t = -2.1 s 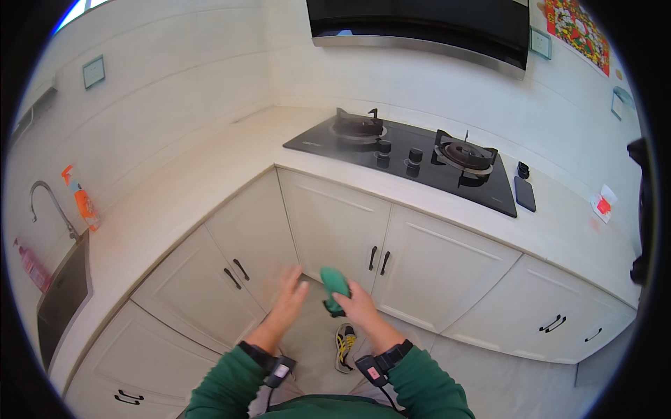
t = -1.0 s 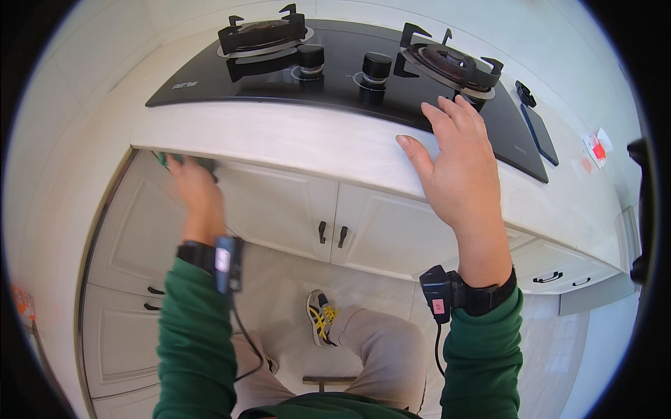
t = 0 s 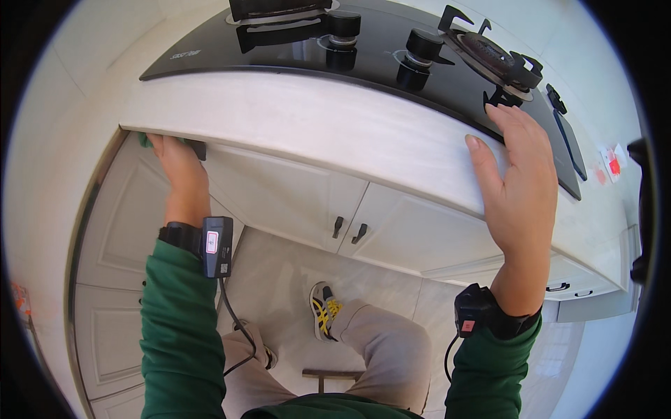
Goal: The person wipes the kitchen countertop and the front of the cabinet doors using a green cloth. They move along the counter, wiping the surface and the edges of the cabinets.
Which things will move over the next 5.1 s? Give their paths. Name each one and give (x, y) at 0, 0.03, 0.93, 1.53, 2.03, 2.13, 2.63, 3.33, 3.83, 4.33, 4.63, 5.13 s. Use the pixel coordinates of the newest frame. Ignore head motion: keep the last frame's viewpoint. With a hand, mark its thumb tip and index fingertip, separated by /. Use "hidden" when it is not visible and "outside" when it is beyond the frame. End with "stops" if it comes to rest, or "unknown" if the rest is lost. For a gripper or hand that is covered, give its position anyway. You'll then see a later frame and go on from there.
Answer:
green and gray cleaning cloth: (172, 145) (173, 145) (257, 187) (309, 184) (117, 331) (112, 347) (161, 358) (157, 410) (103, 385) (100, 310) (105, 389) (107, 283)
left hand: (165, 124)/(156, 115) (165, 126)/(156, 117) (243, 177)/(256, 172) (293, 170)/(295, 156) (115, 335)/(98, 313) (110, 351)/(92, 331) (161, 363)/(141, 342) (162, 415)/(140, 397) (114, 390)/(103, 380) (111, 326)/(105, 311) (114, 394)/(108, 385) (115, 297)/(109, 281)
right hand: (475, 140)/(495, 113) (476, 141)/(496, 113) (475, 142)/(493, 115) (461, 135)/(476, 131) (455, 129)/(471, 108) (455, 129)/(472, 103) (471, 126)/(485, 100) (460, 134)/(471, 109) (466, 167)/(477, 142) (281, 327)/(275, 305) (263, 339)/(257, 319) (263, 342)/(260, 328)

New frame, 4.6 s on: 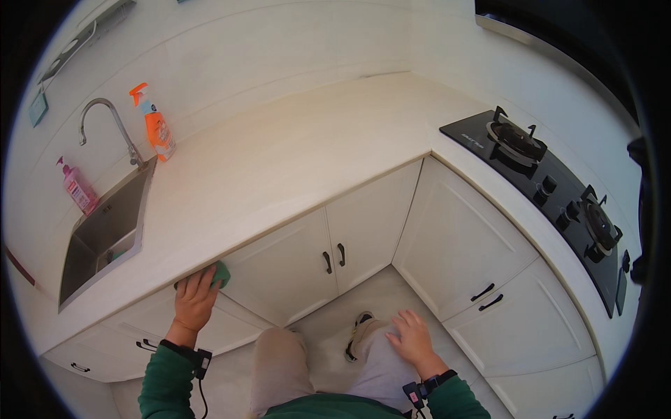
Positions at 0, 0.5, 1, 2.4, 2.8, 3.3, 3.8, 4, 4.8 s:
green and gray cleaning cloth: (212, 277) (325, 219) (231, 266) (304, 182) (254, 212) (171, 243) (253, 196) (268, 189) (256, 199)
left hand: (217, 287)/(221, 277) (321, 233)/(328, 220) (231, 281)/(238, 272) (329, 188)/(316, 172) (262, 223)/(258, 205) (178, 247)/(173, 234) (272, 200)/(256, 192) (287, 193)/(271, 181) (84, 286)/(75, 282)
right hand: (386, 337)/(393, 321) (382, 339)/(389, 329) (388, 339)/(393, 329) (393, 338)/(398, 328) (395, 337)/(400, 329) (394, 335)/(399, 326) (393, 335)/(398, 326) (395, 336)/(400, 326) (256, 206)/(258, 174)

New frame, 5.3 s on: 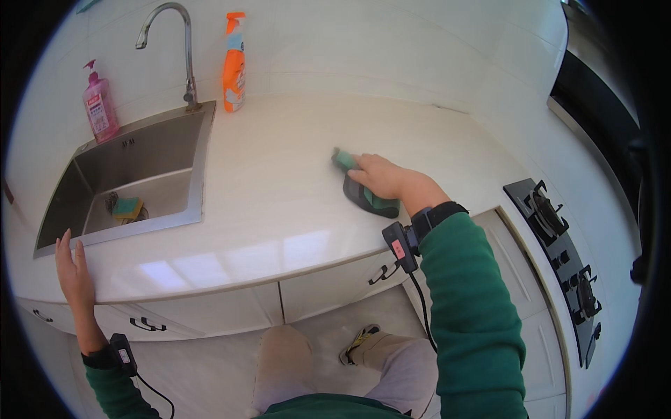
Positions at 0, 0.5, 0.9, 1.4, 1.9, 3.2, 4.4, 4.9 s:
green and gray cleaning cloth: (364, 185) (249, 192) (340, 176) (471, 190) (415, 197) (405, 196) (212, 251) (355, 209)
left hand: (75, 244)/(67, 231) (67, 250)/(63, 238) (67, 247)/(64, 240) (66, 245)/(65, 240) (72, 242)/(70, 239) (78, 238)/(78, 237) (87, 238)/(83, 236) (89, 240)/(84, 236)
right hand: (347, 174)/(352, 165) (240, 200)/(231, 166) (342, 181)/(327, 157) (470, 188)/(472, 177) (412, 203)/(417, 173) (402, 199)/(402, 179) (215, 269)/(207, 245) (355, 214)/(354, 199)

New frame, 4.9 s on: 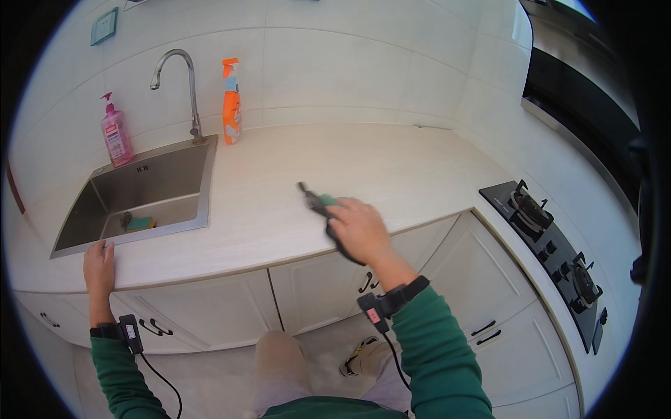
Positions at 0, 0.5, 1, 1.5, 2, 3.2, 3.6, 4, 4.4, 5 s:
green and gray cleaning cloth: (332, 218) (339, 220) (272, 236) (229, 249) (185, 261) (399, 216) (423, 207) (437, 195) (486, 220) (531, 279)
left hand: (109, 245)/(103, 243) (108, 246)/(100, 242) (106, 246)/(99, 242) (105, 247)/(98, 242) (103, 247)/(96, 242) (109, 245)/(102, 241) (98, 247)/(94, 243) (84, 251)/(80, 246) (84, 251)/(81, 245) (97, 246)/(94, 242)
right hand: (332, 222)/(331, 209) (339, 222)/(340, 213) (274, 246)/(272, 230) (230, 264)/(226, 246) (189, 279)/(183, 262) (396, 211)/(398, 202) (421, 201)/(422, 193) (437, 192)/(436, 183) (487, 209)/(489, 205) (534, 275)/(540, 268)

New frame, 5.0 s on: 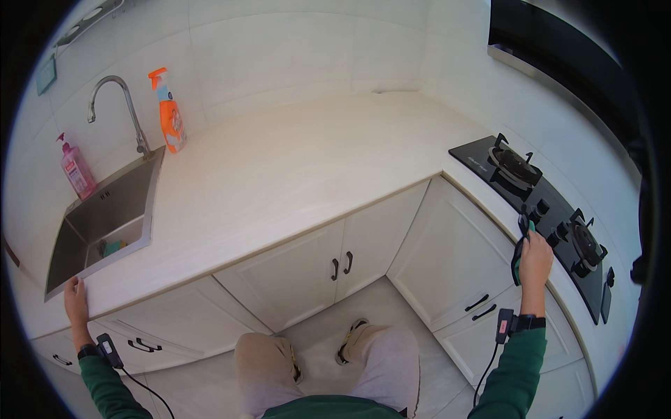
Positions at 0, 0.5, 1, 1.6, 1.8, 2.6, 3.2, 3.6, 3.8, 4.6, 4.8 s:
green and gray cleaning cloth: (523, 245) (515, 239) (480, 196) (370, 150) (326, 157) (222, 238) (376, 181) (209, 253) (174, 273) (401, 216) (356, 222)
right hand: (527, 240)/(532, 232) (516, 232)/(521, 223) (478, 188)/(481, 183) (375, 158)/(378, 156) (327, 172)/(331, 168) (242, 255)/(227, 241) (364, 196)/(374, 180) (216, 289)/(202, 256) (189, 299)/(169, 277) (402, 212)/(418, 193) (344, 230)/(366, 209)

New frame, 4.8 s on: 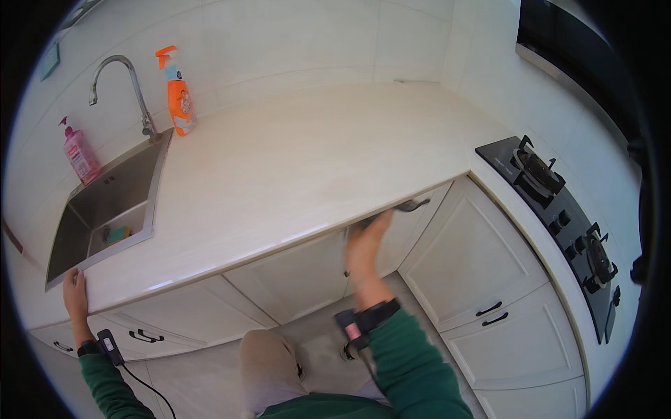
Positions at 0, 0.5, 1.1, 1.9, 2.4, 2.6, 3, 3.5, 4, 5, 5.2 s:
green and gray cleaning cloth: (375, 218) (367, 229) (371, 232) (424, 211) (423, 212) (386, 248) (415, 218) (375, 270) (389, 237) (368, 217) (325, 237)
left hand: (78, 272)/(75, 269) (72, 276)/(70, 272) (68, 279)/(67, 275) (68, 279)/(66, 275) (67, 279)/(66, 276) (66, 279)/(65, 276) (65, 280)/(63, 277) (61, 285)/(59, 282) (76, 275)/(76, 275) (84, 271)/(82, 272) (84, 272)/(82, 273)
right hand: (362, 225)/(387, 205) (353, 245)/(362, 220) (354, 247)/(361, 223) (418, 212)/(433, 194) (419, 209)/(433, 194) (386, 243)/(398, 231) (413, 215)/(427, 199) (372, 268)/(386, 261) (386, 235)/(394, 222) (351, 224)/(378, 203) (302, 253)/(331, 227)

